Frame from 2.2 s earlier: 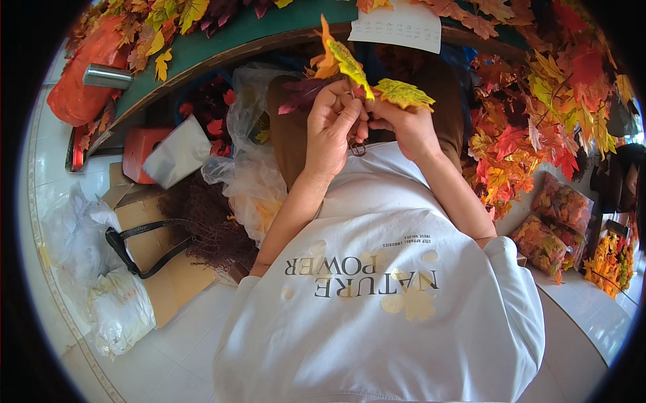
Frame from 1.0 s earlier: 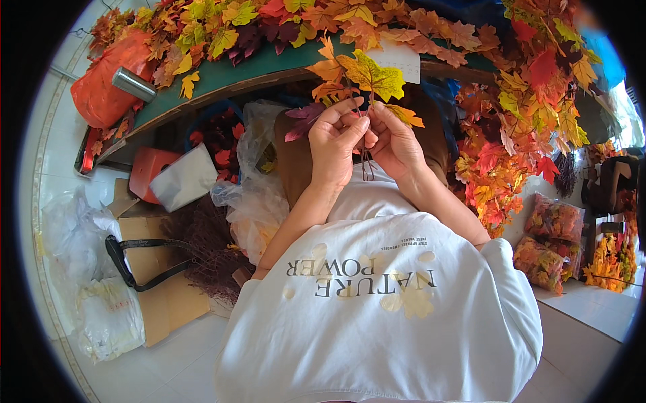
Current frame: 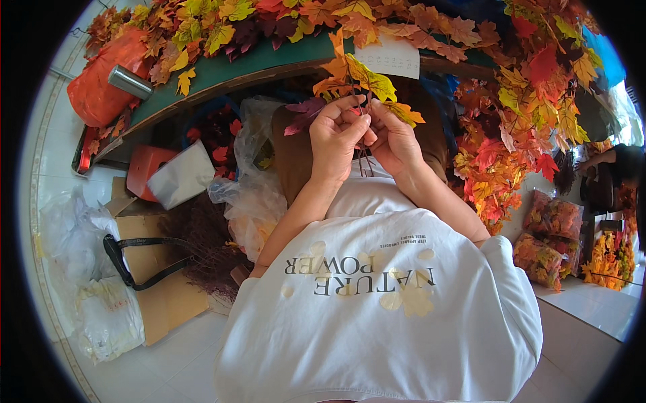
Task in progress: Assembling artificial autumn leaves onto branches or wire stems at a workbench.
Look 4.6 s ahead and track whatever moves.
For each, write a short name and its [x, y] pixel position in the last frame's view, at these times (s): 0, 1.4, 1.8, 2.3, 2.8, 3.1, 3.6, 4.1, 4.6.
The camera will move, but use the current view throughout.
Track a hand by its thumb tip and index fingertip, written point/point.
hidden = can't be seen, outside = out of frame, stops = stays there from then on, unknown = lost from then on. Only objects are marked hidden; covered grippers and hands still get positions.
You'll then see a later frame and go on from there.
autumn leaf garland on brown wire stem: [355, 116] [354, 113] [323, 107] [317, 101] [312, 107] [295, 116] [294, 115] [292, 133] [349, 137]
yellow-green two-leaf sprig: [380, 91] [380, 100] [321, 77] [305, 73] [297, 74] [239, 86] [223, 94] [170, 117] [175, 142]
light orange two-leaf sprig: [333, 69] [339, 65] [273, 83] [272, 81] [263, 74] [212, 104] [201, 114] [159, 161] [169, 190]
left hand: [368, 116]/[364, 100] [363, 113]/[360, 96] [318, 94]/[317, 93] [296, 93]/[300, 85] [291, 91]/[296, 87] [242, 96]/[245, 95] [227, 102]/[229, 101] [177, 126]/[182, 121] [247, 97]/[218, 88]
right hand: [379, 99]/[369, 105] [371, 106]/[366, 106] [352, 114]/[343, 104] [347, 117]/[338, 112] [341, 120]/[328, 110] [346, 139]/[335, 133] [371, 94]/[360, 86] [401, 96]/[393, 83] [454, 31]/[441, 22]

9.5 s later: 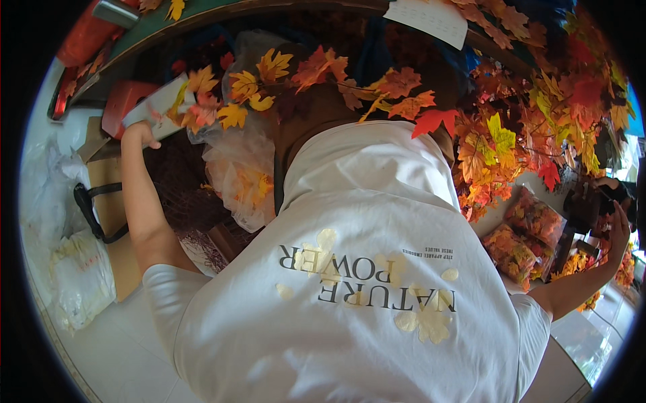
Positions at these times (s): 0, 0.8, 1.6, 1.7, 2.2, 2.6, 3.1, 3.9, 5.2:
autumn leaf garland on brown wire stem: [368, 93] [394, 103] [358, 66] [363, 68] [304, 75] [295, 73] [292, 70] [259, 60] [248, 63]
yellow-green two-leaf sprig: [500, 139] [500, 131] [485, 109] [472, 110] [397, 112] [390, 128] [406, 113] [357, 115] [330, 119]
light orange two-leaf sprig: [472, 153] [471, 154] [434, 122] [422, 119] [374, 121] [360, 107] [363, 118] [317, 88] [318, 47]
left hand: [154, 127]/[152, 116] [355, 95]/[360, 92] [280, 60]/[289, 57] [276, 56]/[285, 54] [265, 40]/[274, 34] [257, 37]/[266, 31] [253, 39]/[259, 32] [318, 102]/[327, 99] [316, 78]/[321, 89]
right hand: [618, 215]/[616, 205] [617, 232]/[622, 216] [591, 203]/[590, 195] [588, 198]/[586, 191] [553, 195]/[552, 177] [409, 98]/[401, 83] [353, 84]/[347, 80] [317, 59]/[302, 53] [323, 70]/[322, 69]

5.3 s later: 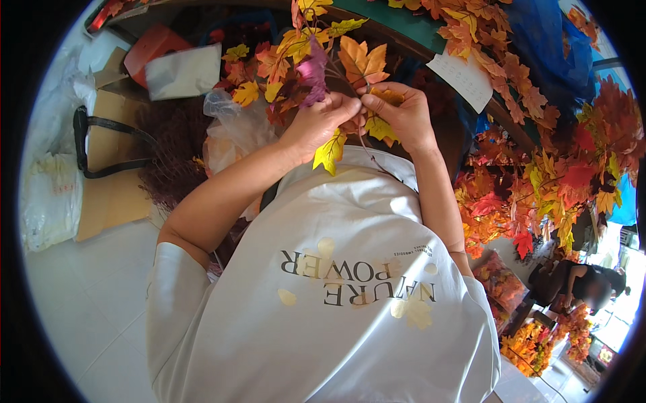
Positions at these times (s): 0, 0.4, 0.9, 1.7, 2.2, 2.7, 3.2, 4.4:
autumn leaf garland on brown wire stem: [298, 69] [312, 76] [299, 40] [285, 57] [312, 42] [292, 33] [279, 40] [286, 39]
yellow-green two-leaf sprig: [353, 139] [382, 153] [365, 87] [372, 82] [432, 112] [526, 52] [485, 11] [498, 7]
light orange two-leaf sprig: [367, 73] [462, 73] outside hidden hidden hidden hidden hidden
left hand: [360, 101]/[361, 112] [362, 145]/[356, 145] [339, 92]/[336, 95] [346, 81]/[350, 83] [329, 81]/[354, 87] [332, 76]/[346, 83] [329, 73]/[343, 74] [339, 85]/[334, 57]
right hand: [365, 97]/[363, 92] [457, 77]/[451, 77] outside [347, 99]/[349, 95] [443, 120]/[445, 103] [528, 63]/[537, 67] outside outside

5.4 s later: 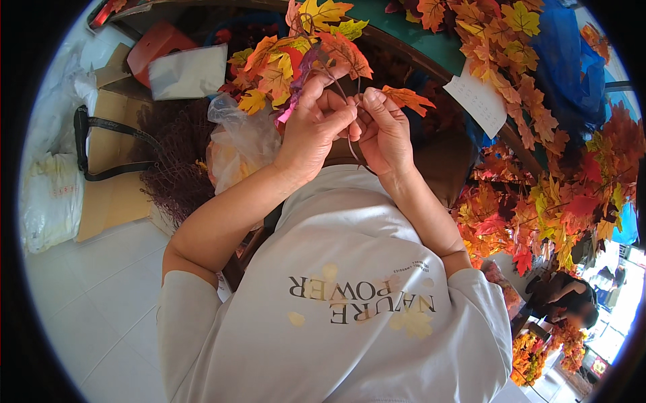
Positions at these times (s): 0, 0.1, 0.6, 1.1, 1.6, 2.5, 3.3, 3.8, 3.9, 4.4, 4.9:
autumn leaf garland on brown wire stem: [288, 69] [287, 70] [296, 64] [296, 66] [313, 53] [310, 66] [296, 68] stops
red-orange two-leaf sprig: [371, 79] [370, 79] [369, 88] [348, 88] [324, 61] [368, 54] [366, 58] [358, 64] [360, 63] [363, 65] [341, 63]
peach-yellow two-leaf sprig: hidden hidden hidden hidden hidden [543, 81] [376, 93] [388, 100] [390, 104] [390, 107] [382, 105]
left hand: [356, 107]/[347, 72] [356, 108]/[346, 73] [356, 109]/[349, 74] [349, 121]/[352, 117] [334, 101]/[340, 105] [356, 112]/[358, 92] [361, 115]/[360, 91] [362, 118]/[362, 91] [362, 119]/[363, 93] [364, 120]/[364, 93] [353, 107]/[353, 92]
right hand: [374, 93]/[365, 94] [373, 94]/[364, 95] [363, 104]/[361, 101] [346, 103]/[353, 95] [525, 76]/[523, 70] [535, 79]/[533, 77] [379, 104]/[372, 103] [378, 113]/[382, 101] [378, 116]/[380, 105] [383, 116]/[384, 106] [381, 121]/[377, 109]

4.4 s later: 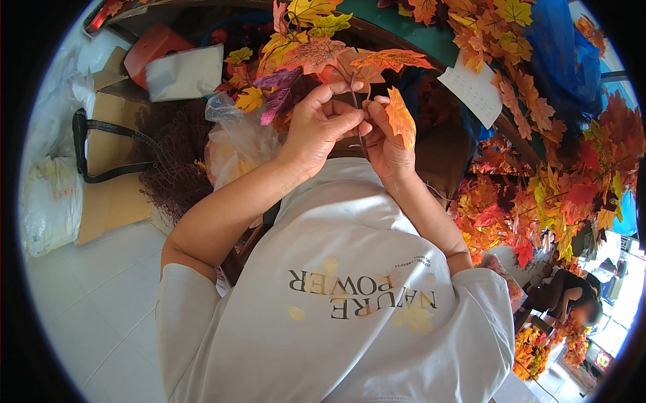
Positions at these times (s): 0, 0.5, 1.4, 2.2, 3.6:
autumn leaf garland on brown wire stem: [291, 66] [288, 63] [280, 56] [295, 42] [287, 60]
yellow-green two-leaf sprig: [513, 22] [513, 22] [513, 22] [511, 20] [373, 77]
red-orange two-leaf sprig: [355, 57] [334, 57] [297, 35] [308, 14] [312, 15]
peach-yellow two-leaf sprig: [384, 99] [376, 97] [328, 60] [339, 42] [343, 41]
left hand: [358, 111]/[358, 86] [347, 99]/[346, 85] [339, 99]/[342, 91] [339, 98]/[344, 91] [351, 95]/[350, 78]
right hand: [377, 107]/[378, 98] [375, 112]/[371, 101] [350, 129]/[356, 126] [518, 28]/[522, 34] [369, 89]/[358, 89]

